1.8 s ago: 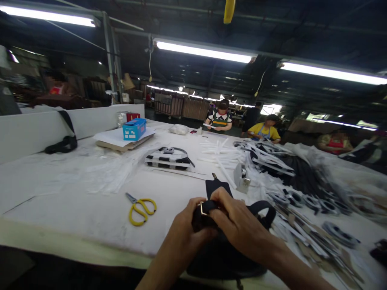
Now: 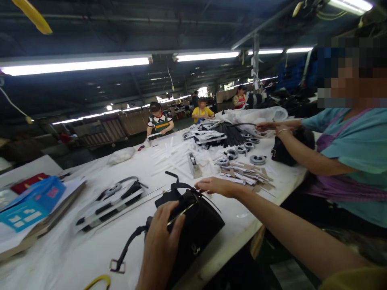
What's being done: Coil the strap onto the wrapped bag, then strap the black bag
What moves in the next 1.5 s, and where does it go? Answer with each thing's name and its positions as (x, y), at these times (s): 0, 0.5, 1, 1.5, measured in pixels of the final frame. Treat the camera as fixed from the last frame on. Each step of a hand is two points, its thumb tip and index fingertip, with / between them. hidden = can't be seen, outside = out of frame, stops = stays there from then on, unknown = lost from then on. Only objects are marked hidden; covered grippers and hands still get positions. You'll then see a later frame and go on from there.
black handbag with buckle strap: (186, 230) (185, 231) (189, 240) (189, 245)
left hand: (177, 216)/(175, 205) (202, 226)/(206, 222) (211, 218)/(202, 201) (208, 218)/(204, 202)
right hand: (197, 187)/(194, 189) (206, 200)/(201, 198) (213, 210)/(209, 207) (209, 208)/(204, 205)

